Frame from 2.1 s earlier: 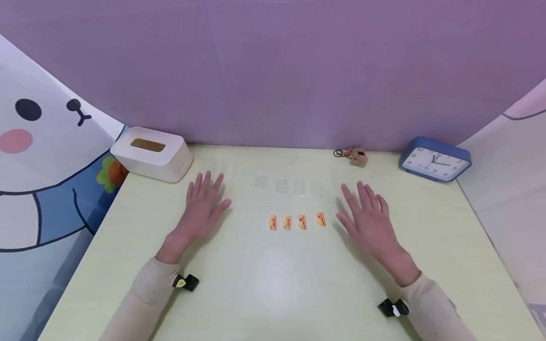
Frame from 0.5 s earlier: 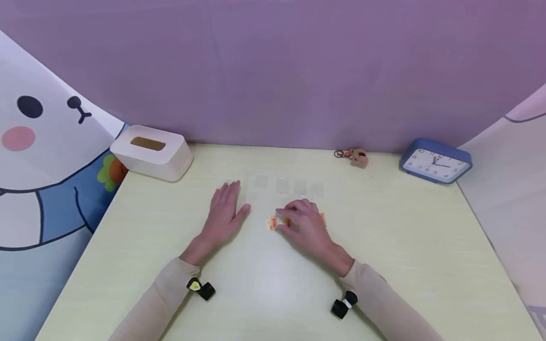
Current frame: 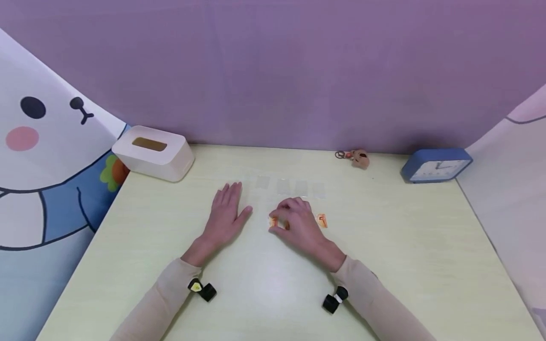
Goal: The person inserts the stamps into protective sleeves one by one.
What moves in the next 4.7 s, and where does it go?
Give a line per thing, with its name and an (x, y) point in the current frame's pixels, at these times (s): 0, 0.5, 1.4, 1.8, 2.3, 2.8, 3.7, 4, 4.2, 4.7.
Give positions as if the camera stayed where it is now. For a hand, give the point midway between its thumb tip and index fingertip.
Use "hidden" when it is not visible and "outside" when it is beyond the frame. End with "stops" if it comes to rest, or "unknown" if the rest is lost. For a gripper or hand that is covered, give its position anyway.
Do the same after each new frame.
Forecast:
orange and white stamp: (274, 223) (274, 221) (274, 226) (279, 220) (285, 206) (289, 204) stops
clear plastic sleeve: (263, 183) (263, 183) (263, 183) (263, 183) (263, 183) (260, 185) (263, 191) (270, 199) (273, 202) (277, 207)
right hand: (268, 224) (267, 224) (270, 220) (280, 213) (291, 205) (296, 203) (300, 201) (302, 200) (301, 198) (296, 202)

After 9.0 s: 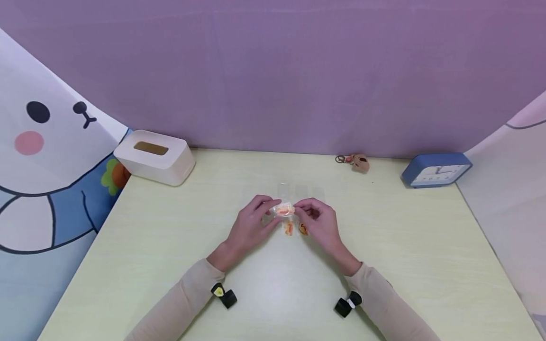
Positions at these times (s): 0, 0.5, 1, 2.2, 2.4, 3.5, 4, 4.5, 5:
orange and white stamp: (285, 210) (284, 211) (282, 212) (285, 216) (288, 218) (267, 201) (261, 194) (259, 189) (259, 189)
clear plastic sleeve: (281, 210) (281, 210) (281, 211) (286, 217) (289, 220) (267, 201) (261, 194) (260, 190) (259, 190)
left hand: (280, 212) (280, 212) (280, 213) (285, 216) (284, 215) (260, 201) (255, 196) (253, 191) (253, 189)
right hand: (293, 209) (292, 211) (290, 212) (290, 212) (289, 213) (287, 218) (284, 228) stops

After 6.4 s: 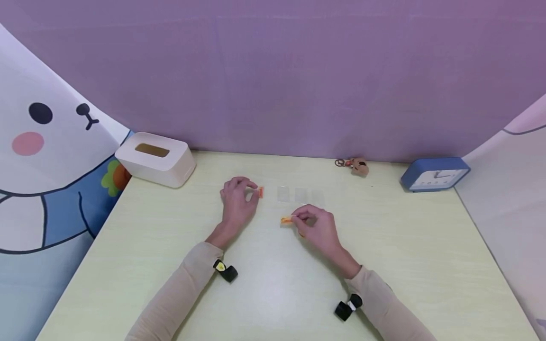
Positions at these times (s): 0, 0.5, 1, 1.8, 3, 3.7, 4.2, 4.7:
orange and white stamp: (287, 221) (293, 212) (296, 210) stops
clear plastic sleeve: (283, 193) (283, 193) (282, 199) (277, 205) (281, 212) (283, 214) stops
left hand: (256, 191) (276, 195) (281, 206) (276, 208) (277, 213) (279, 217) stops
right hand: (291, 218) (298, 210) (302, 209) stops

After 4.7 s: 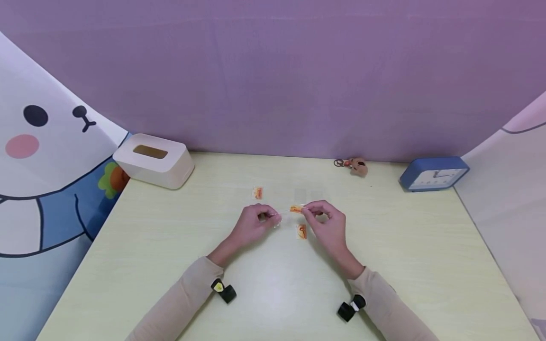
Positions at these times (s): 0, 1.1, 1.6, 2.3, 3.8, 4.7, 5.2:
orange and white stamp: (296, 209) (296, 210) (293, 215) (292, 220) (290, 216) (287, 218) (285, 218)
right hand: (302, 209) (301, 211) (298, 215) (294, 217) (300, 214) (297, 218) (295, 219)

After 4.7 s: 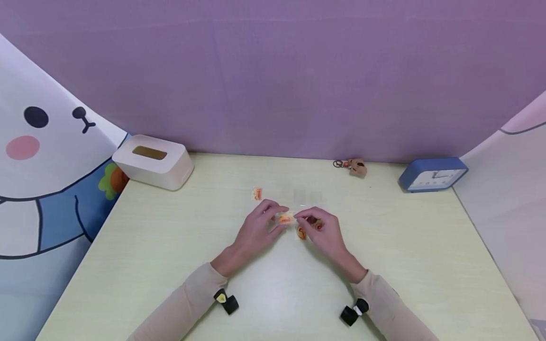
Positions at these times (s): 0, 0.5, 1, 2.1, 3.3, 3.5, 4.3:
orange and white stamp: (286, 219) (284, 219) (282, 219) (291, 228) (278, 212) (276, 207) (274, 197)
clear plastic sleeve: (284, 219) (284, 219) (284, 219) (291, 228) (278, 212) (276, 207) (274, 197)
left hand: (286, 219) (286, 219) (286, 219) (287, 223) (272, 209) (270, 206) (268, 198)
right hand: (296, 219) (294, 220) (298, 214) (296, 217) (302, 223) (302, 227) (299, 233)

